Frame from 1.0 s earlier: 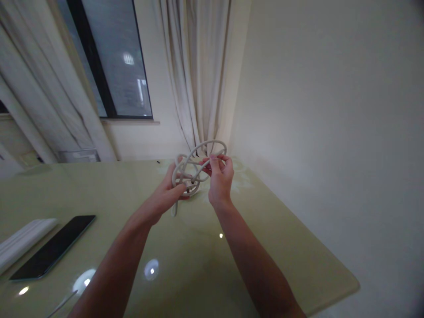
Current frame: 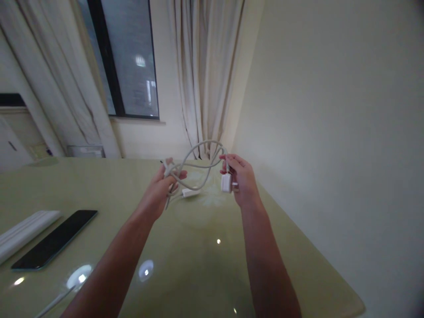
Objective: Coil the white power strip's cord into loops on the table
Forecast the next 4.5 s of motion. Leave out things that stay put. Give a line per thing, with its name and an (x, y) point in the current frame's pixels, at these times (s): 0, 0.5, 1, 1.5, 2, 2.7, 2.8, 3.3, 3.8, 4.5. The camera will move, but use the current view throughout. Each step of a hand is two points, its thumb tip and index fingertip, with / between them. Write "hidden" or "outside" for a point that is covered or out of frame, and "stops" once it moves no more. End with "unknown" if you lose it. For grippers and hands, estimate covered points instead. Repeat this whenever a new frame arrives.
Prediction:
left hand: (181, 178)/(174, 161) (188, 169)/(190, 172) (198, 176)/(196, 178) (190, 171)/(190, 193) (175, 166)/(177, 180) (164, 173)/(164, 181) (164, 179)/(164, 185) (172, 169)/(173, 176) (182, 164)/(185, 175) (174, 172)/(179, 187)
right hand: (224, 155)/(220, 158) (206, 167)/(200, 169) (214, 155)/(206, 151) (195, 164)/(180, 165) (190, 175)/(185, 165) (215, 157)/(209, 173) (224, 155)/(214, 170) (222, 153)/(210, 167) (199, 160)/(195, 170) (189, 179)/(195, 183)

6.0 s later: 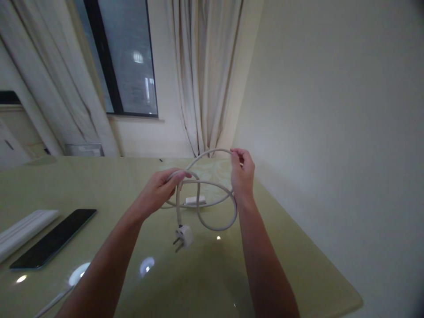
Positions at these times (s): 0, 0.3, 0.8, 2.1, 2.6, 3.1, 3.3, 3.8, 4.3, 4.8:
left hand: (185, 173)/(189, 180) (193, 180)/(189, 192) (194, 178)/(197, 173) (178, 167)/(181, 168) (169, 164)/(171, 163) (171, 167)/(169, 165) (175, 169)/(173, 167) (178, 175)/(174, 170) (173, 175)/(170, 183) (165, 194)/(161, 198)
right hand: (234, 150)/(231, 151) (193, 172)/(192, 182) (226, 150)/(222, 161) (210, 158)/(213, 168) (246, 146)/(243, 159) (250, 150)/(243, 161) (246, 149)/(239, 160) (248, 147)/(238, 160) (246, 147)/(234, 161) (245, 148)/(233, 161)

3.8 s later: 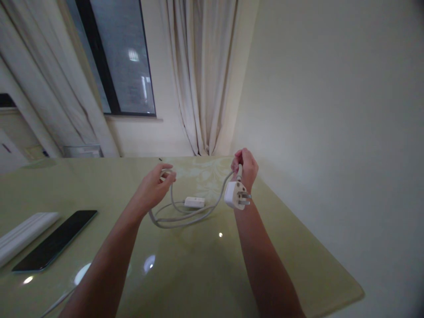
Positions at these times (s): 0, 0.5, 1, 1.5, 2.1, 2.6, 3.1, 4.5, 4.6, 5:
white power strip with cord: (194, 202) (195, 203) (193, 204) (192, 204) (173, 153) (135, 138) (154, 194) (162, 189) stops
left hand: (177, 173)/(173, 169) (172, 174)/(169, 182) (165, 193)/(161, 197) (175, 205)/(176, 203) (162, 159)/(159, 161) (124, 158)/(122, 155) unknown
right hand: (247, 144)/(237, 156) (244, 143)/(233, 158) (243, 144)/(231, 158) (247, 162)/(237, 179) (210, 232)/(211, 238) (224, 195)/(221, 197) (228, 196)/(226, 200) (251, 192)/(249, 202) (243, 193)/(245, 206) (237, 194)/(236, 212)

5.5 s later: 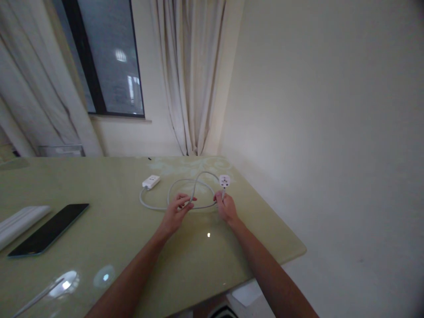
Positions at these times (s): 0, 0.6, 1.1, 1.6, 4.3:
white power strip with cord: (151, 182) (151, 183) (144, 183) (120, 214) (215, 173)
left hand: (194, 204)/(196, 201) (193, 211)/(196, 215) (189, 203)/(192, 199) (181, 191)/(181, 193) (151, 166)/(146, 143)
right hand: (218, 192)/(214, 202) (212, 191)/(206, 184) (206, 219)/(200, 224) (186, 251)/(174, 249) (206, 134)/(209, 135)

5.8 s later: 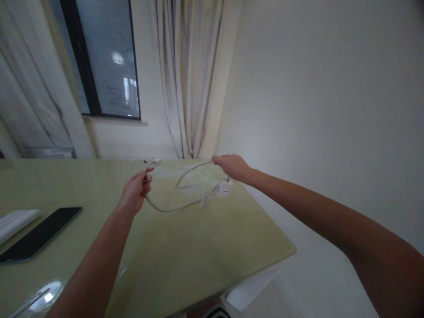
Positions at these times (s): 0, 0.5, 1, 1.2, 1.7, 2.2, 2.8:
white power strip with cord: (225, 188) (204, 154) (190, 155) (181, 154) (164, 152) (170, 147) (208, 154)
left hand: (148, 170)/(153, 169) (155, 163)/(160, 160) (182, 161)/(182, 166) (180, 165)/(182, 167) (158, 162)/(162, 158) (159, 154)/(162, 162) (195, 174)/(187, 184)
right hand: (217, 166)/(215, 166) (213, 152)/(209, 150) (195, 156)/(197, 143) (180, 169)/(178, 148) (160, 184)/(149, 171) (166, 169)/(162, 172) (194, 156)/(192, 159)

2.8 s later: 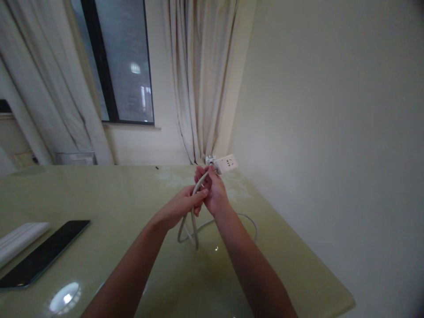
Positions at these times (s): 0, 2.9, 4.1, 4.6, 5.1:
white power strip with cord: (226, 163) (224, 175) (227, 238) (240, 210) (247, 204)
left hand: (211, 189)/(202, 201) (204, 184)/(199, 194) (191, 201)/(189, 202) (193, 218)/(193, 211) (192, 221)/(194, 217)
right hand: (210, 165)/(207, 170) (205, 171)/(204, 181) (204, 188)/(203, 197) (228, 183)/(231, 184) (240, 176)/(243, 175)

